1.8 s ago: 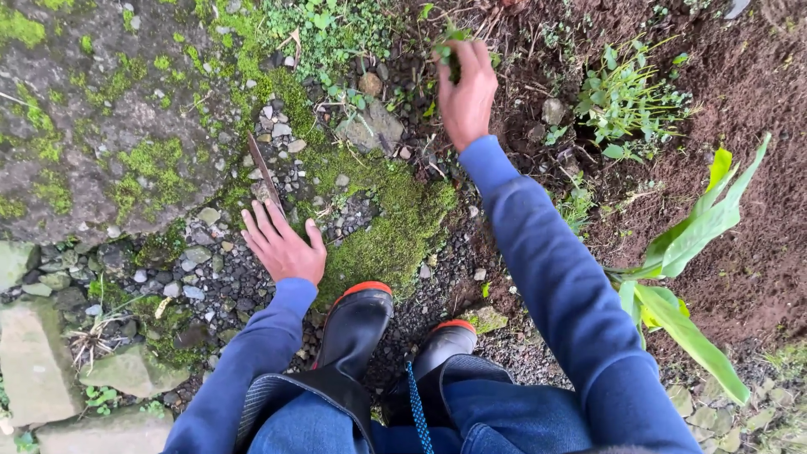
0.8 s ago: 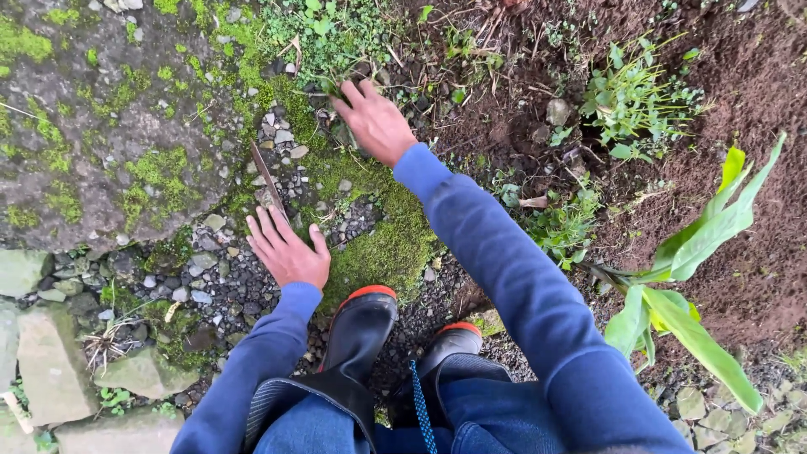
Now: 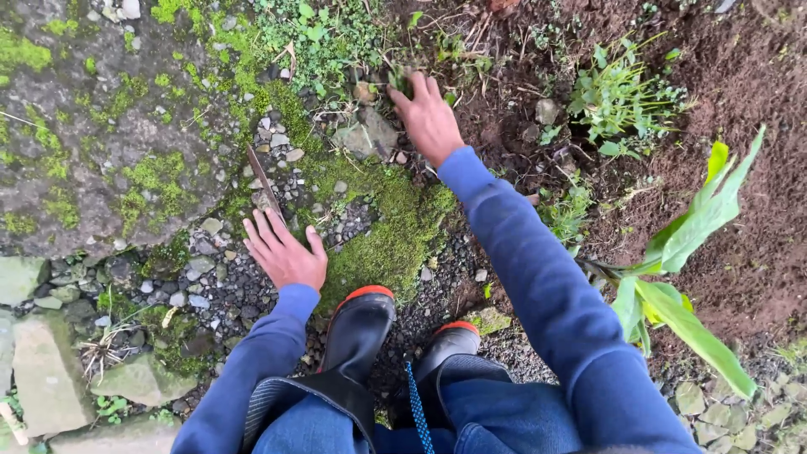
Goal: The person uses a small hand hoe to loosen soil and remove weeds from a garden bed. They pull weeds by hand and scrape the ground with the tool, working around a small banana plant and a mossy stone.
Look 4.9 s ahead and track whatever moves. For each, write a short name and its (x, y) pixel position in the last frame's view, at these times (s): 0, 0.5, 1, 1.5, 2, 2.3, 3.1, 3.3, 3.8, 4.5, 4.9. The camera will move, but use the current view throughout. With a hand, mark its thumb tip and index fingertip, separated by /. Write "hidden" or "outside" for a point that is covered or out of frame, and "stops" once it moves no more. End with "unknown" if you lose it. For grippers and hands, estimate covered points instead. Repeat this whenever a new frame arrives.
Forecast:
wooden-handled weeding blade: (267, 188) (267, 188) (267, 188) (267, 188) (267, 188) (267, 188) (267, 188) (267, 188) (267, 188) (256, 225) (253, 251)
bushy clump of leafy weeds: (618, 98) (618, 98) (618, 98) (618, 98) (618, 98) (618, 98) (618, 98) (618, 98) (618, 98) (618, 98) (599, 90)
handful of small weed sprigs: (456, 53) (463, 42) (451, 59) (451, 59) (441, 52) (455, 58) (445, 58) (495, 58) (570, 219) (516, 251) (516, 251)
left hand: (309, 228)/(266, 209) (307, 226)/(264, 208) (309, 229)/(267, 209) (309, 225)/(267, 208) (308, 226)/(265, 209) (309, 225)/(266, 208) (310, 227)/(267, 209) (309, 227)/(267, 209) (318, 232)/(280, 214) (295, 281)/(275, 288) (281, 310)/(260, 313)
right hand: (397, 108)/(392, 87) (474, 50)/(470, 53) (424, 114)/(432, 112) (469, 92)/(455, 91) (424, 78)/(422, 75) (413, 98)/(413, 102) (446, 62)/(439, 60) (499, 45)/(497, 38) (564, 226)/(579, 214) (561, 201)/(571, 204) (580, 98)/(570, 93)

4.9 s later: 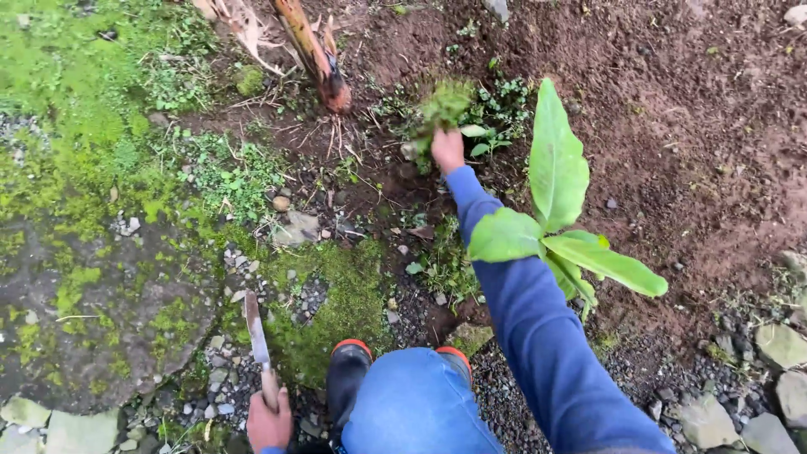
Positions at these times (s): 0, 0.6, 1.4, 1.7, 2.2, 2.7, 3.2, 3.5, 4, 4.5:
wooden-handled weeding blade: (260, 349) (248, 337) (274, 311) (279, 290) (314, 257) (267, 233) (249, 191) (229, 213) (261, 231) (228, 216)
bushy clump of leafy weeds: (443, 111) (441, 247) (433, 261) stops
left hand: (283, 388)/(270, 398) (271, 369)/(257, 377) (290, 333)/(280, 344) (291, 313)/(278, 322) (303, 287)/(295, 276) (257, 253)/(256, 256) (247, 220)/(240, 212) (216, 225)/(217, 231) (245, 243)/(241, 247) (212, 227)/(209, 238)
right hand: (438, 122)/(438, 122) (458, 254)/(457, 236) (486, 183)/(481, 186) (431, 234)/(448, 212) (427, 289)/(438, 254) (419, 299)/(431, 265) (437, 330)/(456, 303) (451, 321)/(472, 307) (448, 315)/(468, 320) (454, 317)/(480, 318)

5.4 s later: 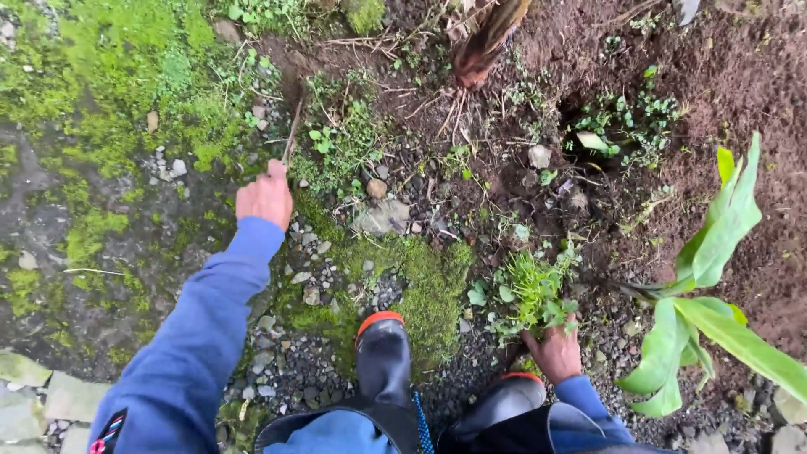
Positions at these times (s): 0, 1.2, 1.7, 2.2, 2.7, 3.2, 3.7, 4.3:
wooden-handled weeding blade: (288, 151) (313, 139) (346, 154) (329, 163) (330, 128) (350, 118) (342, 163) (354, 165)
left hand: (276, 187)/(276, 181) (312, 165)/(304, 158) (344, 174)/(333, 168) (319, 188)/(315, 186) (323, 155)/(326, 154) (339, 143)/(343, 123) (335, 185)/(335, 176) (348, 186)/(340, 185)
right hand: (520, 331)/(545, 308) (519, 332)/(547, 327) (521, 333)/(545, 353) (530, 339)/(552, 330) (480, 277)/(485, 258) (411, 182)/(417, 145) (399, 163)/(409, 117) (403, 183)/(406, 148)

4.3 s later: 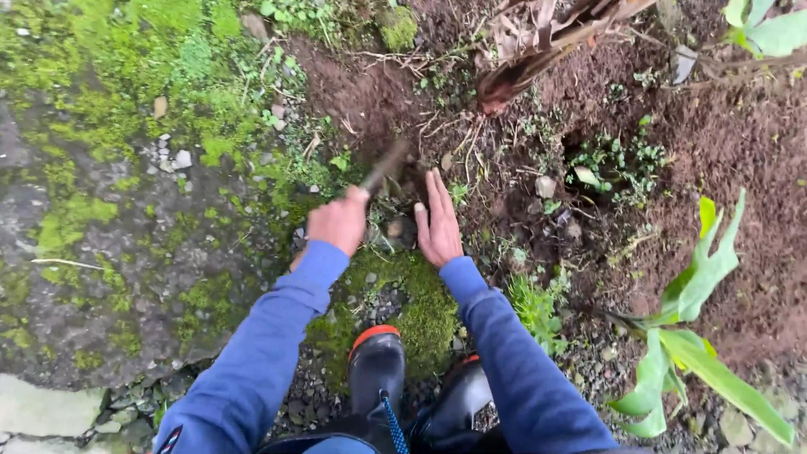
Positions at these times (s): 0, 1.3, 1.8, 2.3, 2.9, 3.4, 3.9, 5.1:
wooden-handled weeding blade: (372, 183) (328, 188) (314, 190) (323, 192) (308, 160) (313, 160) (313, 158) (304, 206)
left hand: (365, 204)/(354, 201) (322, 213)/(320, 219) (315, 210)/(303, 215) (324, 215)/(321, 216) (311, 182)/(310, 186) (319, 197)/(312, 189) (317, 192)/(314, 186) (314, 234)/(303, 229)
right hand: (419, 206)/(427, 172) (420, 209)/(417, 201) (395, 206)/(390, 178) (396, 205)/(390, 179) (377, 212)/(378, 188) stops

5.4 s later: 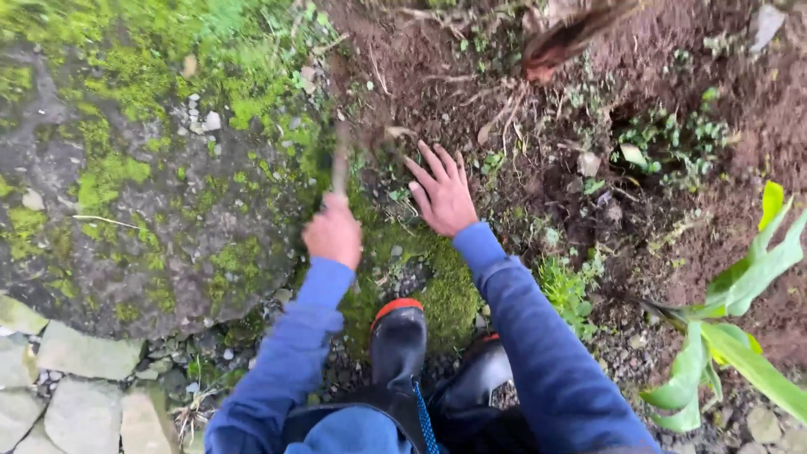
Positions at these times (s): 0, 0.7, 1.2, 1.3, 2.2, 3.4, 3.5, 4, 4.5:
wooden-handled weeding blade: (338, 180) (379, 206) (376, 193) (379, 198) (367, 223) (373, 253) (373, 255) (367, 268) (351, 282)
bushy clump of leafy weeds: (566, 288) (566, 288) (566, 288) (566, 288) (566, 288) (560, 282) (618, 275) (656, 159) (623, 148)
left hand: (347, 213)/(334, 204) (378, 237)/(370, 224) (364, 222)/(363, 204) (370, 221)/(370, 207) (368, 244)/(357, 238) (370, 274)/(358, 278) (367, 278)/(356, 280) (362, 289)/(353, 291) (347, 305)/(340, 310)
right hand: (412, 184)/(405, 159) (418, 184)/(411, 150) (439, 165)/(425, 135) (448, 160)/(429, 125) (544, 205)/(519, 174) (557, 292)/(569, 281) (621, 272)/(639, 259) (648, 188)/(647, 173) (597, 176)/(591, 181)

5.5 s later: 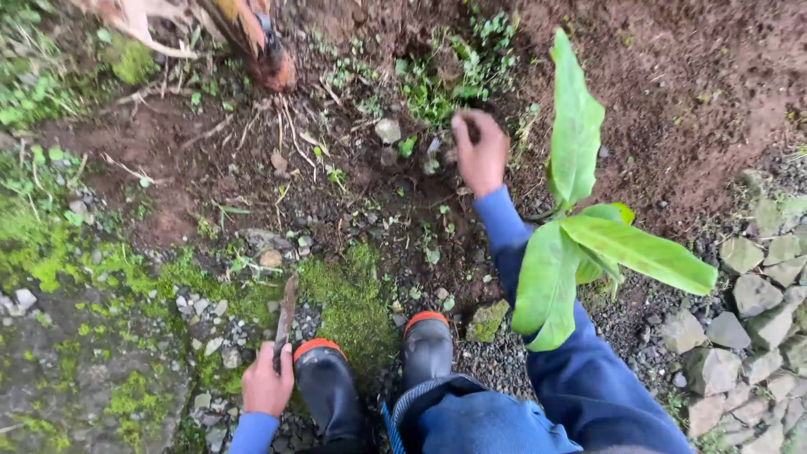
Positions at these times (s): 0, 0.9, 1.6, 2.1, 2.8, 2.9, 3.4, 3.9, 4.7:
wooden-handled weeding blade: (282, 330) (332, 185) (311, 48) (342, 48) (375, 13) (375, 21) (377, 56) (407, 42) (483, 29)
left hand: (285, 351)/(284, 357) (323, 197)/(319, 199) (318, 69)/(299, 52) (342, 65)/(332, 65) (365, 21)/(358, 23) (373, 82)/(366, 81) (377, 56)/(365, 62) (408, 46)/(411, 37) (478, 37)/(467, 45)
right hand: (456, 119)/(459, 113) (518, 51)/(532, 35) (512, 133)/(530, 108) (473, 158)/(493, 135) (484, 147)/(504, 127) (486, 147)/(497, 132) (485, 145)/(481, 157) (522, 86)/(534, 86) (590, 69)/(568, 77)

